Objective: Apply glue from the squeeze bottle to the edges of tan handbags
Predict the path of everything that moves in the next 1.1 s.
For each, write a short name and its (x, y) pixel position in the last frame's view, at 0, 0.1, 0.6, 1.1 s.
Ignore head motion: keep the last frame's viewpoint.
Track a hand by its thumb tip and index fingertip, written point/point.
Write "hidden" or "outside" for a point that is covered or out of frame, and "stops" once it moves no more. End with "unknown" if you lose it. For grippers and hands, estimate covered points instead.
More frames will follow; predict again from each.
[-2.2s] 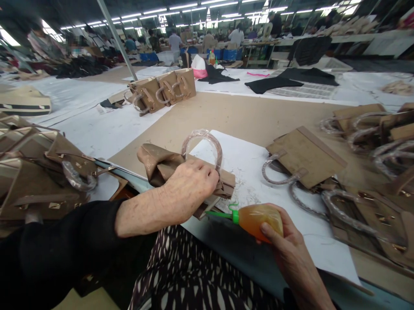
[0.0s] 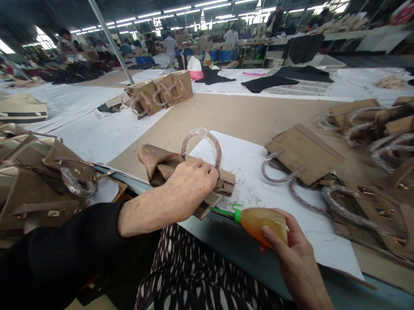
amber glue squeeze bottle with green nozzle: (263, 225) (260, 222) (256, 214) (251, 215)
left hand: (203, 190)/(206, 184) (202, 189)/(206, 185) (204, 186)/(209, 180) (209, 181)/(210, 179)
right hand: (262, 224)/(267, 212) (260, 220)/(266, 210) (253, 216)/(259, 201) (260, 224)/(252, 202)

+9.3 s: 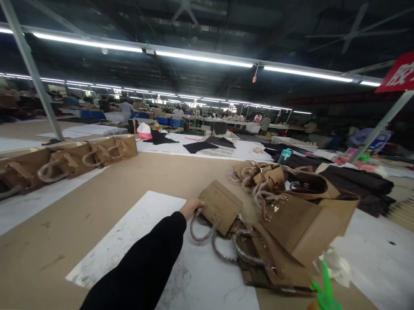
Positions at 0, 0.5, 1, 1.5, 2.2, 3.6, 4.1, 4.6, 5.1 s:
amber glue squeeze bottle with green nozzle: hidden hidden (259, 246) (201, 190) (201, 201) (191, 199) (192, 200) (191, 202) (203, 224)
tan handbag with wrapped handles: (219, 207) (220, 195) (168, 225) (162, 227) (155, 235) (161, 231) (166, 228) (163, 228) (153, 231)
left hand: (204, 197)/(202, 199) (214, 183)/(215, 182) (157, 268)/(156, 276) (164, 246)/(163, 224) (82, 246)/(80, 248) (172, 211)/(162, 211) (171, 209)/(166, 206) (166, 211)/(167, 210) (157, 200)/(164, 194)

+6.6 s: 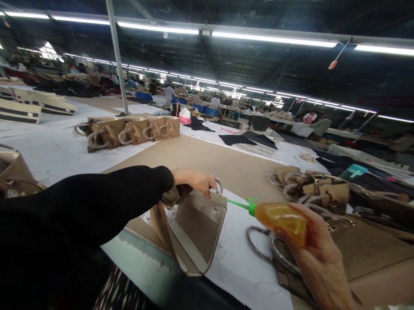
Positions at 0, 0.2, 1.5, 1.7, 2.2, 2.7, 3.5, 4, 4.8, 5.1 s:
amber glue squeeze bottle with green nozzle: (279, 220) (278, 220) (275, 228) (276, 231) (271, 245) (262, 262) (259, 279) (249, 241) (239, 236) (238, 240)
tan handbag with wrapped handles: (193, 226) (193, 226) (193, 226) (193, 229) (195, 227) (196, 227) (188, 234) (184, 217) (180, 220) (180, 221)
right hand: (277, 226)/(288, 207) (278, 224)/(287, 206) (274, 233)/(283, 214) (275, 235)/(282, 217) (269, 249)/(273, 229) (257, 268)/(262, 246) (260, 282)/(266, 263) (248, 240)/(256, 233) (236, 234)/(244, 226) (237, 239)/(243, 230)

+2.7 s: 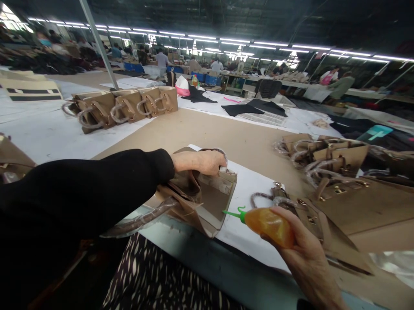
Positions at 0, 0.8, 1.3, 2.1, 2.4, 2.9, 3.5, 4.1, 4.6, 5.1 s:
amber glue squeeze bottle with green nozzle: (268, 225) (263, 238) (255, 206) (244, 202) (244, 206) (241, 212) (237, 227) (235, 240) stops
tan handbag with wrapped handles: (201, 197) (192, 204) (188, 189) (183, 192) stops
left hand: (216, 177)/(221, 175) (213, 183)/(212, 184) (197, 173)/(207, 171) (195, 180)/(203, 179) (194, 181)/(203, 179) (194, 182)/(202, 181) (195, 181)/(202, 181) stops
right hand: (263, 230)/(269, 211) (265, 241)/(271, 224) (254, 206)/(262, 199) (241, 200)/(249, 193) (242, 205)/(249, 197) (240, 212)/(246, 204) (236, 227)/(241, 216) (235, 242)/(238, 227) (238, 238)/(240, 228) (238, 240)/(239, 229)

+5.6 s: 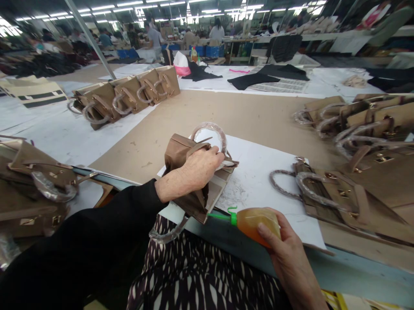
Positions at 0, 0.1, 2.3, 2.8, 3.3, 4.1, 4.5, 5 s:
amber glue squeeze bottle with green nozzle: (257, 225) (256, 227) hidden (355, 169) (303, 143) (321, 144) (289, 128) (283, 135)
tan handbag with wrapped handles: (197, 177) (196, 177) (188, 146) (211, 178) (213, 178) (218, 177) stops
left hand: (210, 163)/(215, 163) (210, 163)/(215, 163) (205, 145)/(215, 144) (227, 208)/(237, 214) unknown

